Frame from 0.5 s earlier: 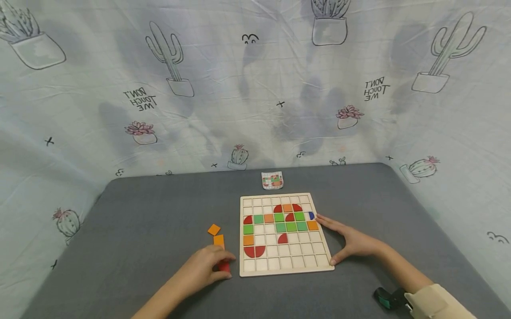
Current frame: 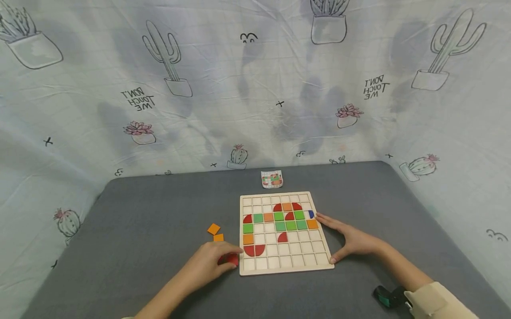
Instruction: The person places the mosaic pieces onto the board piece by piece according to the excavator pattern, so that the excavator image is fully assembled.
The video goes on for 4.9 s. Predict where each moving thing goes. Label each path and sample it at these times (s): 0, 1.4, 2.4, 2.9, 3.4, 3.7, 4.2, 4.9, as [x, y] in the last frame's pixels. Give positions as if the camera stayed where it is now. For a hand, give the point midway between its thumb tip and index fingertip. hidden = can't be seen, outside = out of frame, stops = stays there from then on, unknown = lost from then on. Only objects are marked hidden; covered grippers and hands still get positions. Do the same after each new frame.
red quarter-circle tile: [232, 260] [285, 248] stops
orange square tile: [218, 237] [218, 237] [219, 240] [219, 237] [220, 236] [221, 232] [221, 231] [239, 230]
left hand: [239, 263] [281, 245] [216, 241] [216, 238] [220, 237] [221, 233] [222, 233] [242, 232]

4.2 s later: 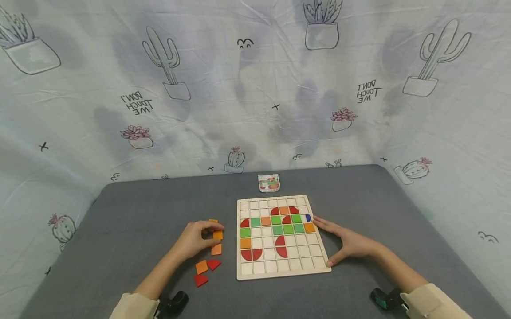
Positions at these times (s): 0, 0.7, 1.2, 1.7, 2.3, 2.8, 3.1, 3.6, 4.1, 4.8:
orange square tile: [218, 235] [236, 234] [279, 240] [289, 248] [293, 252] stops
left hand: [219, 237] [239, 235] [282, 244] [294, 251] [299, 255] [295, 249] [270, 243] [222, 228] [214, 227] [218, 230]

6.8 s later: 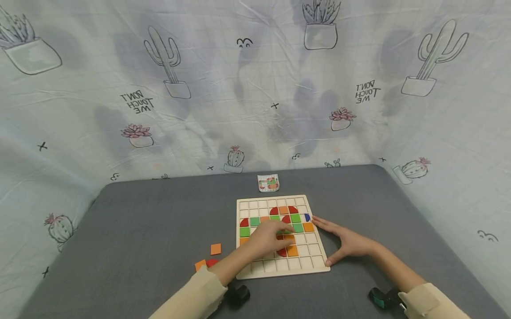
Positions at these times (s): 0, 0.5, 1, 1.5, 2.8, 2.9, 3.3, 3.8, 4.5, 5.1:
salmon orange square tile: [216, 249] [216, 249] [216, 249] [216, 249] [238, 245] [248, 248] [288, 252] [301, 251] stops
left hand: [293, 240] [268, 241] [223, 244] [219, 250] [240, 248] [251, 249] [292, 255] [306, 254] [308, 252] [310, 251]

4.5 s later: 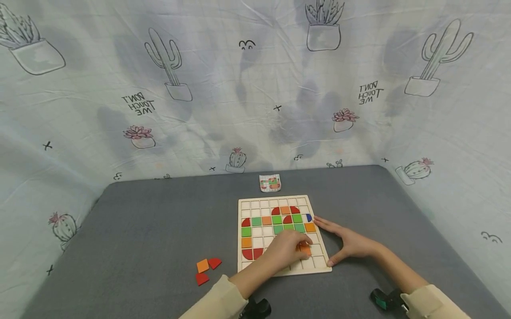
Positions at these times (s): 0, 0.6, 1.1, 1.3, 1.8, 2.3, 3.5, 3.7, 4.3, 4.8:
light orange square tile: [203, 266] [203, 266] [203, 266] [203, 266] [203, 266] [204, 267] [212, 253] [214, 254] [220, 254] [221, 249]
left hand: [309, 253] [312, 253] [267, 254] [246, 256] [206, 264] [205, 267] [212, 253] [222, 250] [222, 254] [225, 250]

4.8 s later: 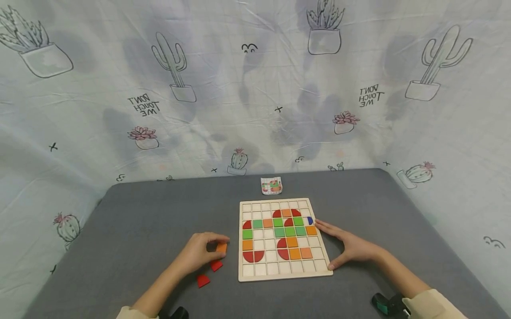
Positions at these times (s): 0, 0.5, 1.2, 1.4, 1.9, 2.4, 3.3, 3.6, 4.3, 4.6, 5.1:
light orange square tile: [222, 248] [266, 238] [302, 239] stops
red quarter-circle tile: [216, 266] [216, 266] [216, 266] [216, 266] [216, 266] [216, 266] [217, 263] [218, 262] [217, 246] stops
left hand: [226, 250] [271, 240] [308, 242] [307, 242] [308, 243] [293, 246] [227, 257] [223, 260] [219, 247] stops

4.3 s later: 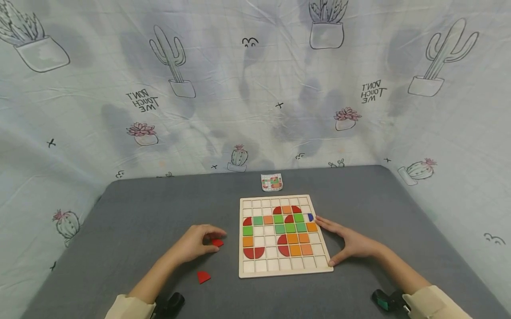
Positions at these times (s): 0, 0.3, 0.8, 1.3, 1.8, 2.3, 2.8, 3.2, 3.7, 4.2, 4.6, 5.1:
red quarter-circle tile: [217, 244] [218, 244] [218, 244] [231, 238] [280, 235] [311, 235] [314, 238] stops
red quarter-circle tile: [204, 277] [204, 277] [204, 277] [204, 277] [204, 277] [204, 277] [204, 277] [204, 277] [204, 277] [204, 277] [203, 278] [215, 261]
left hand: [220, 245] [219, 246] [220, 245] [234, 240] [283, 235] [315, 236] [318, 240] [319, 241] [300, 242] [233, 266] [207, 283] [217, 268]

